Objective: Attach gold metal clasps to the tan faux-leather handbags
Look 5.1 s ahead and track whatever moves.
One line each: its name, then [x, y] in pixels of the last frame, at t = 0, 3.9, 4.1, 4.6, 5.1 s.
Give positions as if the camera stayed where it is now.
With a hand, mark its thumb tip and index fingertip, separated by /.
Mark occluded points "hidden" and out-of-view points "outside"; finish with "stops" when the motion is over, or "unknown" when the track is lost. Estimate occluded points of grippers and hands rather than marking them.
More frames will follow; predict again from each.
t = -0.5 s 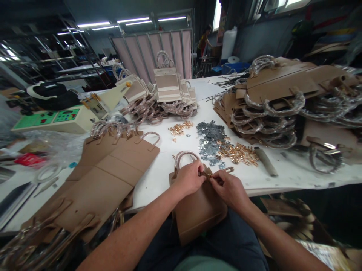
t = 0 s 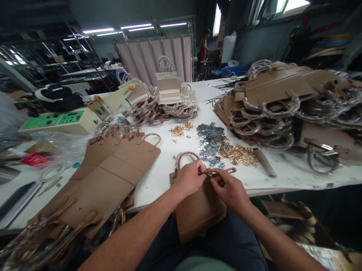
tan faux-leather handbag with wrapped handles: [198, 205] hidden [186, 185] [188, 193] [185, 204]
right hand: [213, 180]/[211, 174] [182, 120]/[182, 119] [216, 141]/[216, 143] [215, 159]/[215, 159] [181, 174]/[183, 178]

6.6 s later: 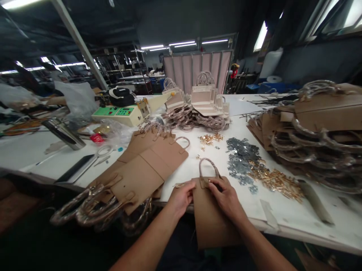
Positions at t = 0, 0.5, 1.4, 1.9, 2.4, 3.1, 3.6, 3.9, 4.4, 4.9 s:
tan faux-leather handbag with wrapped handles: [214, 213] [211, 209] [211, 209] [224, 190] [213, 195] [217, 203] [222, 206] [222, 211] [217, 177] [224, 174]
right hand: [210, 183]/[208, 181] [205, 185]/[204, 184] [202, 184]/[200, 184] [201, 179]/[199, 176] [200, 179]/[197, 178] [254, 173]/[252, 171] [251, 170]/[249, 172] [228, 185]/[228, 187] [223, 183]/[220, 179] [221, 182]/[219, 178]

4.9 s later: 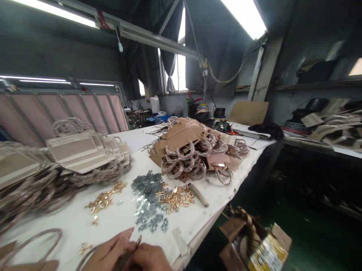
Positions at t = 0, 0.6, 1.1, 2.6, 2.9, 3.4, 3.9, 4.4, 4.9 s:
tan faux-leather handbag with wrapped handles: [123, 263] outside outside outside outside outside outside outside outside
left hand: [134, 235]/[138, 237] outside outside outside outside outside outside outside outside
right hand: outside [137, 260]/[138, 260] [137, 261]/[140, 260] [137, 270]/outside outside outside outside outside outside

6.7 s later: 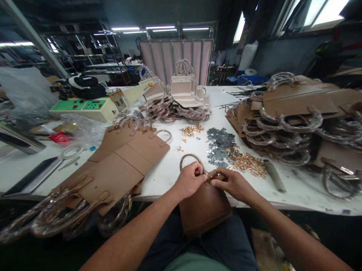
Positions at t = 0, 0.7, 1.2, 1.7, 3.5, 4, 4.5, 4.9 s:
tan faux-leather handbag with wrapped handles: [204, 205] [202, 197] [194, 190] [193, 183] hidden hidden [181, 195] [186, 190]
small gold metal clasp: hidden hidden [177, 149] [176, 149] hidden hidden [178, 175] [180, 169]
left hand: [206, 177]/[199, 175] [189, 189]/[180, 170] [183, 173]/[180, 164] [187, 185]/[189, 183] unknown
right hand: [212, 182]/[211, 178] [211, 172]/[211, 173] [204, 150]/[204, 147] [178, 149]/[177, 147] unknown

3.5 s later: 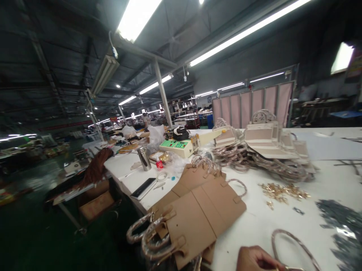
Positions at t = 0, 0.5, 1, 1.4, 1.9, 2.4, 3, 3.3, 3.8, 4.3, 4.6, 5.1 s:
small gold metal clasp: hidden hidden [286, 268] [287, 257] [287, 255] [289, 257] outside outside outside outside outside outside

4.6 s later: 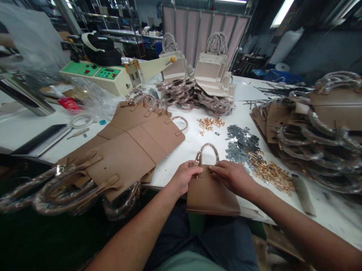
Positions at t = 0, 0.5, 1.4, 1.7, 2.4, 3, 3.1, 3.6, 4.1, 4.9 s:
right hand: [214, 174]/[209, 171] [222, 172]/[215, 167] [213, 173]/[209, 171] [215, 174]/[209, 172] [213, 174]/[210, 173] [212, 174]/[210, 174] [213, 175]/[209, 173] [212, 174]/[211, 177] [213, 176]/[211, 176] [214, 181]/[210, 178]

